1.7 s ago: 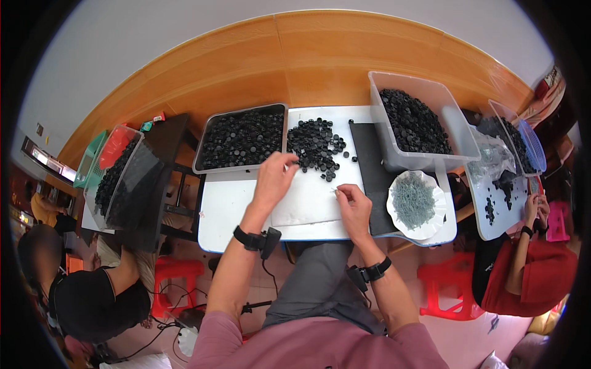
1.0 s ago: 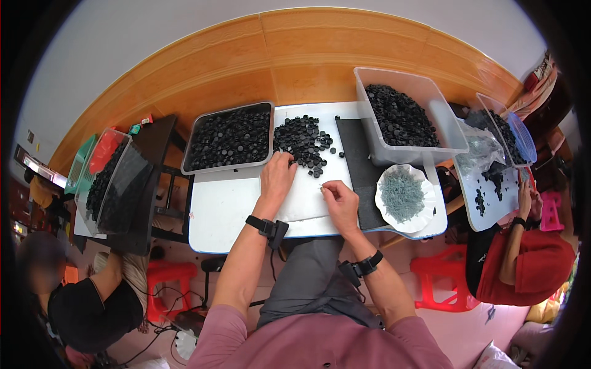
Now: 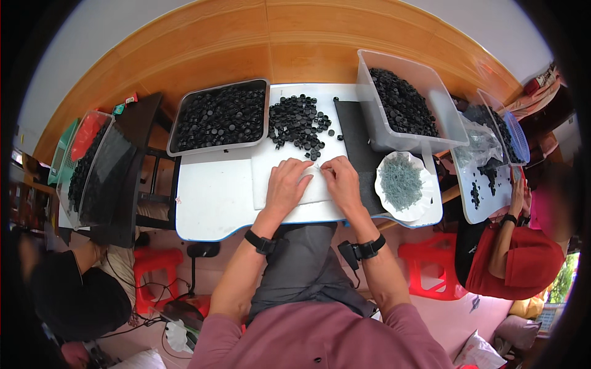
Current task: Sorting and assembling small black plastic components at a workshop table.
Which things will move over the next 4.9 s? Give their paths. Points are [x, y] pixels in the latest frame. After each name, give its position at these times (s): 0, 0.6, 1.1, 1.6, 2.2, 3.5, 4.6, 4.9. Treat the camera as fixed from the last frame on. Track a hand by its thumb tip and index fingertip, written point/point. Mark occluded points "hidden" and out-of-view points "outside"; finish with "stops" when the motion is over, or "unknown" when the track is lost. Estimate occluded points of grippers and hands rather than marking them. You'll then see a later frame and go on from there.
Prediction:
small black plastic wheel: hidden hidden [288, 161] [290, 163] [285, 159] [301, 178] [306, 180] [308, 180]
thin metal axle pin: hidden hidden hidden hidden [322, 171] [312, 169] [310, 178] [311, 177]
left hand: [308, 177]/[309, 166] [304, 174]/[302, 171] [290, 169]/[285, 158] [290, 169]/[286, 159] [285, 164]/[279, 156] [304, 183]/[301, 172] [308, 184]/[301, 176] [309, 185]/[304, 176]
right hand: [325, 171]/[325, 169] [326, 173]/[327, 170] [334, 170]/[330, 163] [328, 172]/[328, 165] [326, 173]/[325, 167] [315, 172]/[316, 169] [312, 177]/[312, 175] [313, 177]/[313, 175]

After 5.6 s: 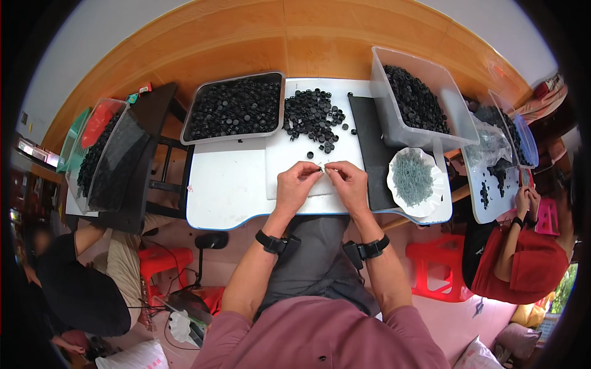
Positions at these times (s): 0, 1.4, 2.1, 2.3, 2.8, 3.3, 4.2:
small black plastic wheel: [310, 155] [310, 154] [315, 166] [315, 167] stops

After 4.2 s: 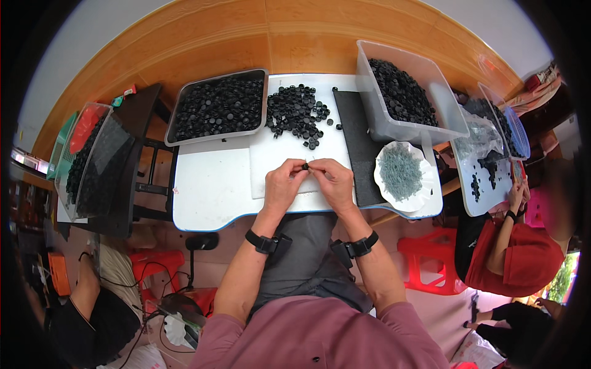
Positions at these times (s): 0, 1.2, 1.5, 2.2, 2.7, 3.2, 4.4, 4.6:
small black plastic wheel: hidden hidden hidden hidden hidden [282, 135] [288, 158] [288, 162]
left hand: [307, 171]/[303, 162] [298, 167]/[297, 159] [297, 163]/[296, 157] [299, 170]/[297, 161] [300, 173]/[297, 165] [277, 141]/[274, 132] [289, 165]/[285, 159] [291, 168]/[287, 162]

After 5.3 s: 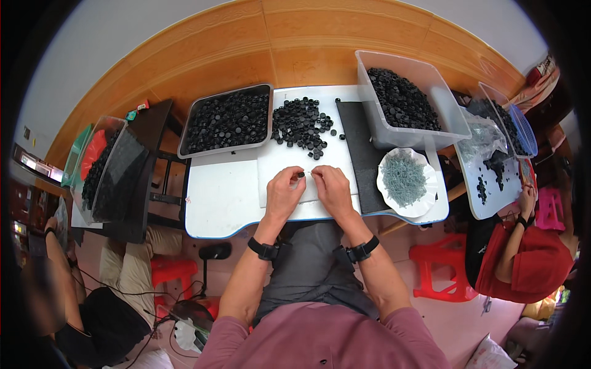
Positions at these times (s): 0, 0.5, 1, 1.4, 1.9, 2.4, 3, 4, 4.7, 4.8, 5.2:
small black plastic wheel: [301, 174] [303, 178] [311, 178] [310, 175] [311, 178] [309, 177] [312, 178] [311, 175] [320, 171] stops
left hand: [303, 178]/[300, 169] [306, 180]/[304, 173] [310, 181]/[311, 174] [310, 178]/[309, 170] [309, 181]/[308, 174] [309, 181]/[306, 172] [307, 177]/[307, 174] [306, 179]/[306, 175] [299, 159]/[291, 153] [295, 150]/[285, 146] [297, 154]/[290, 150]

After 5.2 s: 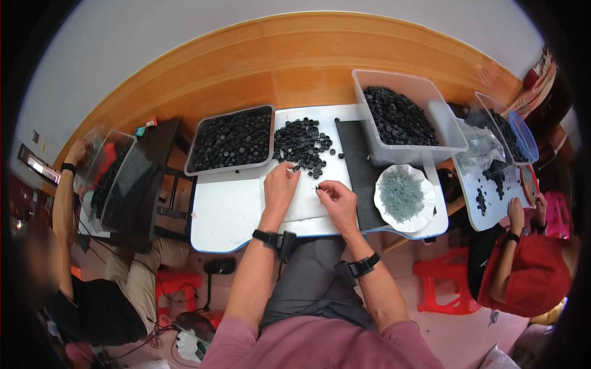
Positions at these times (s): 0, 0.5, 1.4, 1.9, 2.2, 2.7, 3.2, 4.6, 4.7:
small black plastic wheel: [318, 187] [313, 189] [309, 193] [309, 193] [309, 193] [309, 193] [310, 193] [305, 194] [305, 194]
small black plastic wheel: [296, 168] [303, 191] stops
left hand: [297, 172]/[291, 169] [304, 197]/[302, 187] stops
right hand: [318, 192]/[320, 186] [314, 194]/[316, 187] [313, 197]/[313, 190] [313, 197]/[313, 190] [314, 196]/[312, 190] [315, 195]/[312, 189] [315, 195]/[313, 189] [313, 197]/[309, 191] [313, 197]/[309, 191]

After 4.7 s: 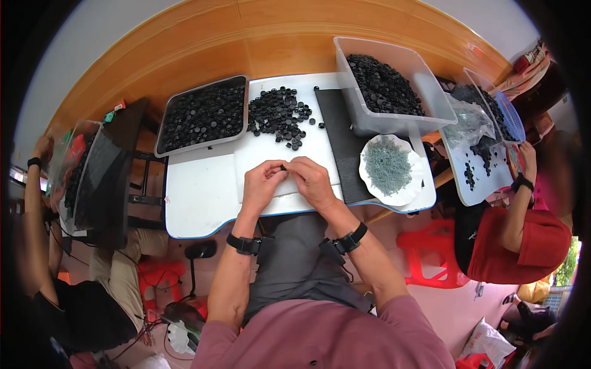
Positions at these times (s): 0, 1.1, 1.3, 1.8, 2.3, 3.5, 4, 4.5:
left hand: [284, 172]/[284, 163] [283, 171]/[282, 164] [285, 173]/[283, 164] [285, 174]/[283, 165] [285, 171]/[283, 164] [294, 170]/[289, 160] [284, 166]/[284, 162] [277, 159]/[278, 156]
right hand: [292, 170]/[288, 164] [291, 172]/[282, 167] [291, 170]/[287, 166] [288, 171]/[286, 167] [298, 162]/[296, 159] [301, 162]/[301, 160] [236, 138]/[231, 118] outside

